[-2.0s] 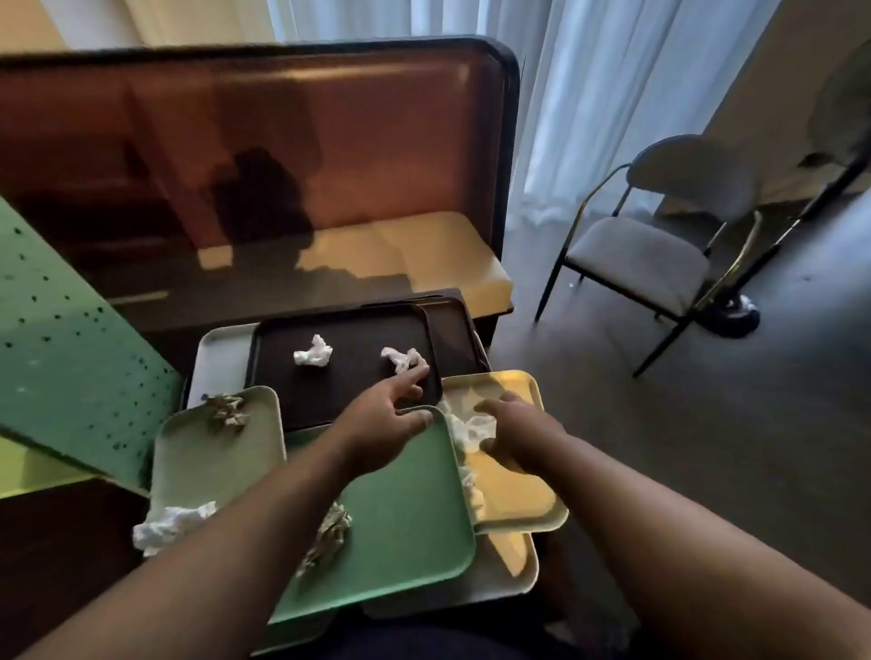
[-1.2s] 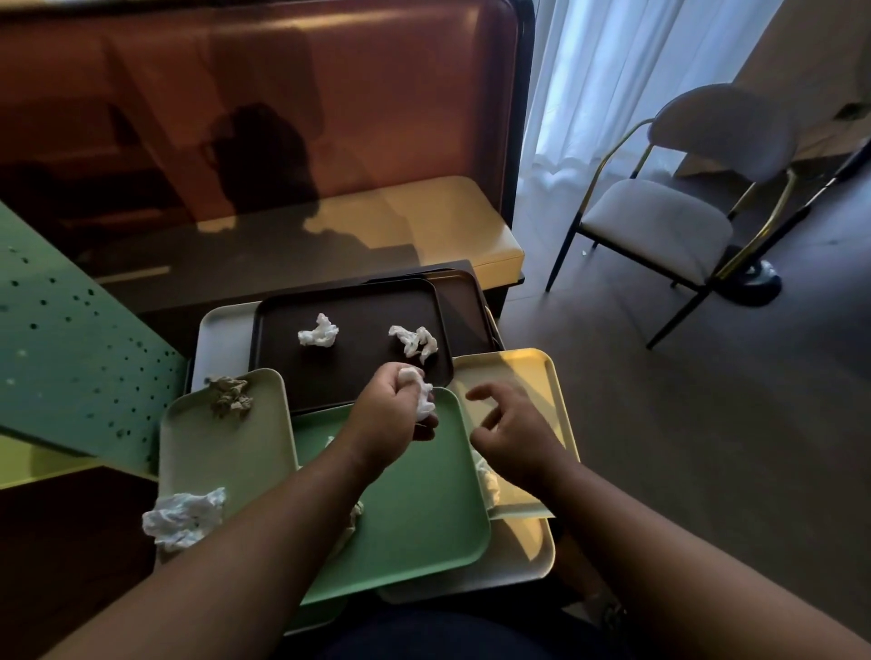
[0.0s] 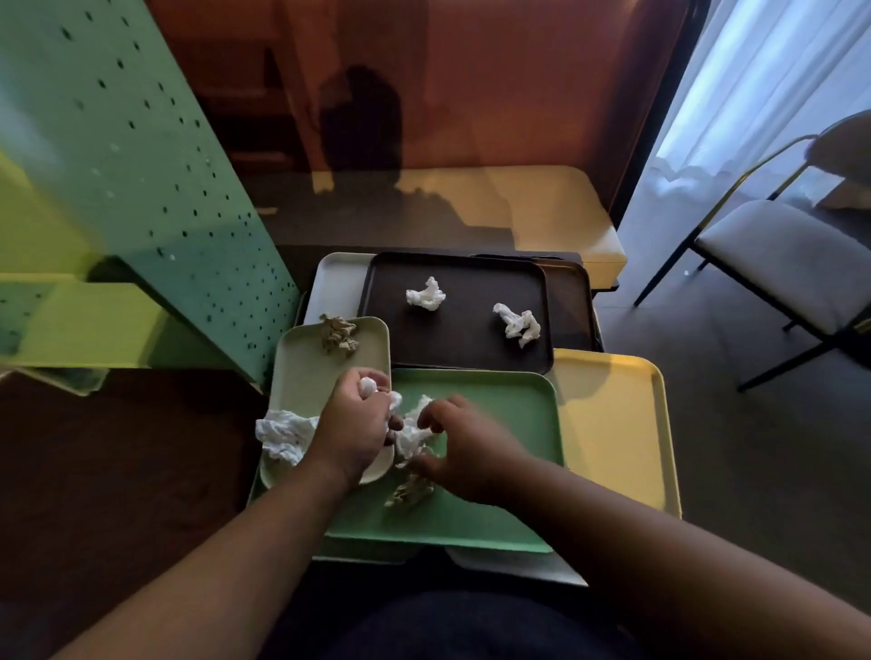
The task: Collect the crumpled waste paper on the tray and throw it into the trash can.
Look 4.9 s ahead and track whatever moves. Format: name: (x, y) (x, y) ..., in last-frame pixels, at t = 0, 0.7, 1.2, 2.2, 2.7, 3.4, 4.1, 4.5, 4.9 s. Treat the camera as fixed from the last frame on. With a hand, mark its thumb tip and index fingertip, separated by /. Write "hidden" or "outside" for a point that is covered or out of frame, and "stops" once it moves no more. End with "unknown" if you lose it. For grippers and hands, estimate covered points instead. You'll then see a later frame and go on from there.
crumpled brown paper: (411, 487) (379, 380) (337, 396) hidden hidden hidden hidden hidden hidden
crumpled white tissue: (412, 433) (412, 423) (373, 387) hidden hidden hidden hidden hidden hidden
large crumpled white tissue: (286, 435) (286, 435) (286, 435) (288, 367) (294, 377) (331, 326) hidden hidden hidden
crumpled white tissue: (426, 295) (426, 295) (426, 295) (426, 295) (426, 295) (416, 296) (425, 338) (459, 344) hidden
crumpled white tissue: (517, 324) (517, 324) (517, 324) (517, 324) (517, 324) (517, 324) (505, 316) (499, 338) (588, 346)
left hand: (385, 396)/(389, 384) (376, 378)/(384, 379) (356, 379)/(350, 388) (268, 369)/(273, 380) (288, 377)/(299, 366) (339, 322)/(337, 315) (413, 299)/(417, 308) (455, 310)/(450, 308) (608, 323)/(613, 352)
right hand: (408, 461)/(418, 422) (402, 420)/(404, 386) (374, 397)/(380, 390) (292, 377)/(291, 380) (340, 351)/(319, 323) (410, 304)/(402, 277) (496, 314)/(490, 299) (521, 336)/(516, 336) (598, 361)/(587, 364)

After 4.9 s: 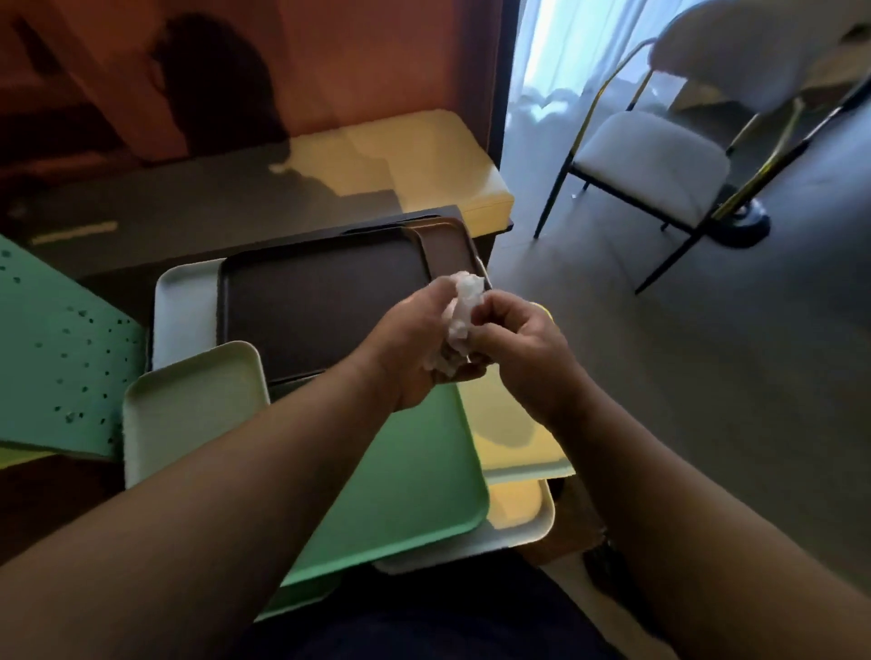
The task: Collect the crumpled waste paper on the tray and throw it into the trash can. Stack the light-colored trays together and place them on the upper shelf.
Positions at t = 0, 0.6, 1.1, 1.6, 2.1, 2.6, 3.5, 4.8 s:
crumpled white tissue: (463, 310) (765, 475) (767, 618) hidden hidden hidden hidden hidden
small beige tray: (506, 415) (506, 415) (506, 415) (506, 415) (506, 415) (519, 398) (340, 349) (347, 460)
left hand: (467, 286)/(485, 311) (825, 434)/(812, 485) (793, 630)/(791, 620) (792, 577)/(784, 555) (787, 427)/(789, 406) (486, 347)/(507, 319) (237, 390)/(250, 404) (219, 470)/(232, 472)
right hand: (463, 331)/(456, 335) (812, 469)/(788, 476) (779, 617)/(772, 619) (826, 599)/(798, 600) (804, 417)/(773, 415) (524, 325)/(540, 297) (391, 288)/(387, 282) (364, 374)/(352, 351)

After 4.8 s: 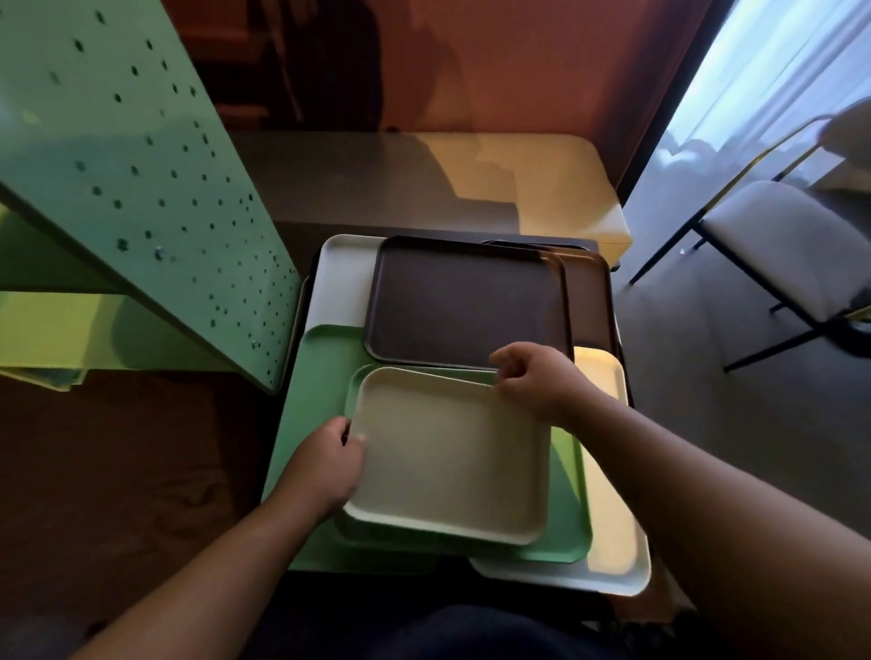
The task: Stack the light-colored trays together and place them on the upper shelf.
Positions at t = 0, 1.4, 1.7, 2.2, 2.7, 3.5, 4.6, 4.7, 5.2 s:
small beige tray: (452, 455) (467, 300) (468, 297) (495, 322) (583, 434) (603, 469) (630, 403) (627, 397) (549, 363)
green tray: (561, 497) (475, 304) (474, 302) (494, 338) (567, 429) (576, 451) (601, 387) (599, 385) (526, 346)
white tray: (599, 490) (599, 490) (599, 490) (599, 490) (599, 490) (504, 434) hidden hidden hidden
dark brown tray: (585, 299) (585, 299) (585, 299) (585, 299) (585, 299) (585, 299) (521, 312) (517, 305) (434, 340)
left hand: (361, 430)/(367, 435) (393, 309)/(363, 292) (400, 312)/(369, 310) (444, 313)/(419, 310) (505, 311)/(520, 344) (488, 379)/(499, 376) (485, 365)/(475, 349) (480, 353)/(471, 337) (430, 345)/(437, 339)
right hand: (503, 384)/(492, 359) (536, 314)/(569, 281) (536, 305)/(562, 296) (551, 380)/(572, 393) (626, 402)/(618, 413) (658, 430)/(649, 432) (686, 367)/(665, 377) (683, 362)/(663, 375) (606, 330)/(591, 335)

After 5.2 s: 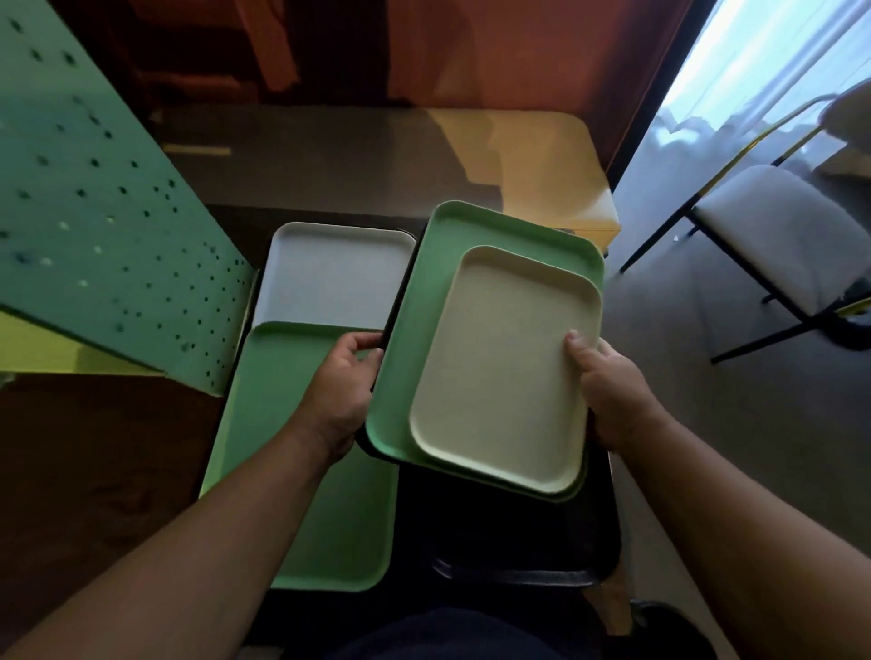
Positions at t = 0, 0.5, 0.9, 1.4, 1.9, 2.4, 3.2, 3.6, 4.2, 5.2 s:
small beige tray: (509, 367) (373, 408) (394, 417) (397, 417) (404, 388) (422, 381) (415, 378) (380, 374) (303, 364) (332, 330)
green tray: (483, 350) (342, 394) (366, 402) (372, 397) (375, 361) (393, 356) (387, 357) (349, 350) (293, 294) (304, 258)
dark brown tray: hidden hidden hidden hidden hidden hidden hidden hidden (307, 261) (339, 291)
white tray: hidden hidden hidden hidden hidden hidden hidden hidden (261, 251) (239, 353)
dark brown tray: (388, 340) (194, 505) hidden hidden hidden hidden hidden hidden hidden hidden
green tray: (299, 456) (299, 456) (275, 471) (237, 406) hidden hidden hidden hidden hidden hidden
white tray: (333, 279) (333, 279) (333, 279) (333, 279) (333, 279) (333, 279) (301, 310) (291, 248) (346, 198) (393, 261)
left hand: (378, 348)/(386, 341) (244, 370)/(275, 377) (235, 432)/(231, 431) (222, 375)/(224, 375) (278, 317)/(324, 330) (273, 312)/(301, 338) (228, 334)/(231, 331) (228, 308)/(280, 343) (244, 370)/(215, 319) (278, 303)/(278, 275)
right hand: (570, 334)/(556, 337) (421, 379)/(427, 371) (431, 393)/(433, 385) (435, 385)/(447, 367) (442, 359)/(445, 354) (456, 354)/(447, 352) (453, 353)/(451, 354) (424, 345)/(425, 327) (354, 375)/(398, 310) (389, 289)/(425, 272)

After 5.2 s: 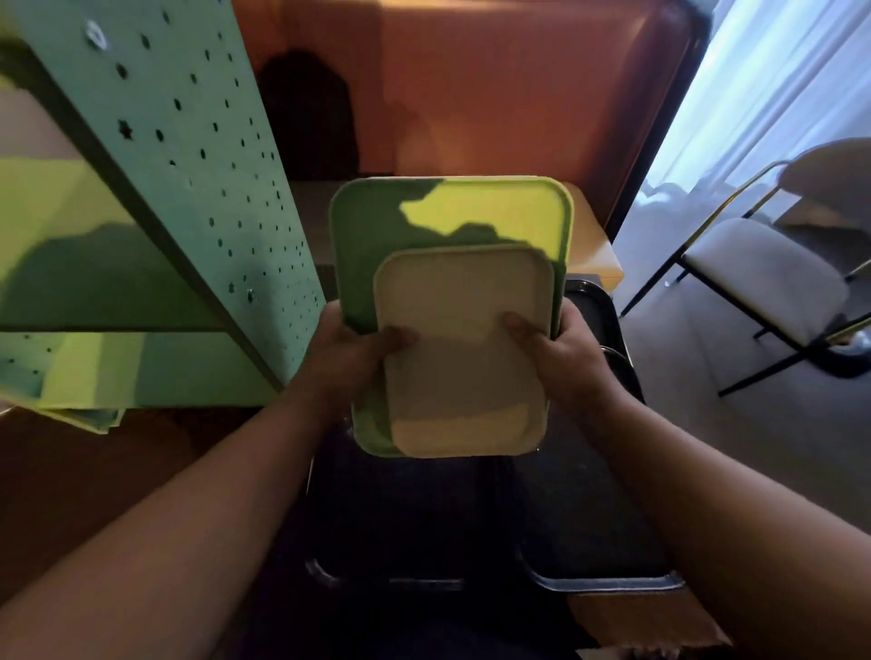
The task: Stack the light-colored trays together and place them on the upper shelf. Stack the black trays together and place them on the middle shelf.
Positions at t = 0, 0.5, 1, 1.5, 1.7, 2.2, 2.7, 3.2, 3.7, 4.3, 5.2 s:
small beige tray: (464, 350) (724, 156) hidden hidden hidden hidden hidden hidden hidden hidden hidden
green tray: (450, 293) (696, 147) hidden hidden hidden hidden hidden hidden hidden hidden hidden
dark brown tray: (491, 313) (559, 324) hidden hidden hidden outside outside hidden hidden hidden hidden
white tray: (495, 314) (564, 335) hidden hidden hidden outside outside hidden hidden hidden hidden
dark brown tray: hidden (568, 344) hidden hidden hidden outside outside hidden hidden hidden hidden
white tray: (558, 338) (671, 403) hidden hidden hidden hidden outside hidden hidden hidden hidden
black tray: (592, 483) (592, 483) (592, 483) (592, 483) (592, 483) (592, 483) (592, 483) (592, 483) (607, 471) (576, 460) (559, 374)
left hand: (413, 332)/(404, 311) (461, 98)/(447, 94) unknown
right hand: (502, 317)/(517, 305) (722, 137)/(689, 162) unknown

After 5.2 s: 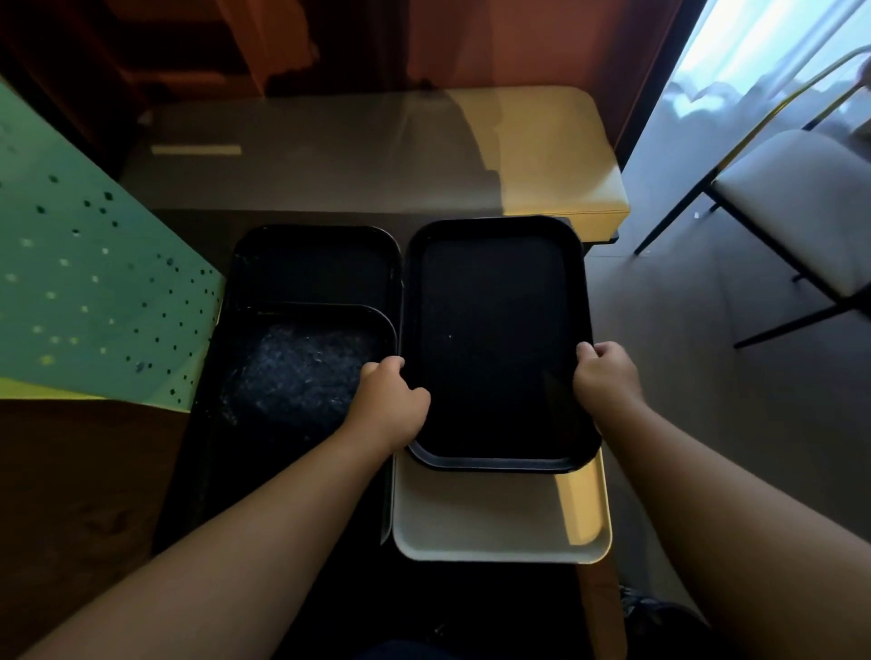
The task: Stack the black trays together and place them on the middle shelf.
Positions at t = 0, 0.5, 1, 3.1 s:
black tray: (499, 343) (414, 398) (311, 436) (317, 340)
left hand: (415, 386)/(396, 352) (298, 409)/(288, 382) (168, 465)/(174, 436) (282, 464)/(276, 385)
right hand: (585, 342)/(581, 356) (506, 389)/(499, 400) (378, 460)/(369, 441) (369, 362)/(384, 361)

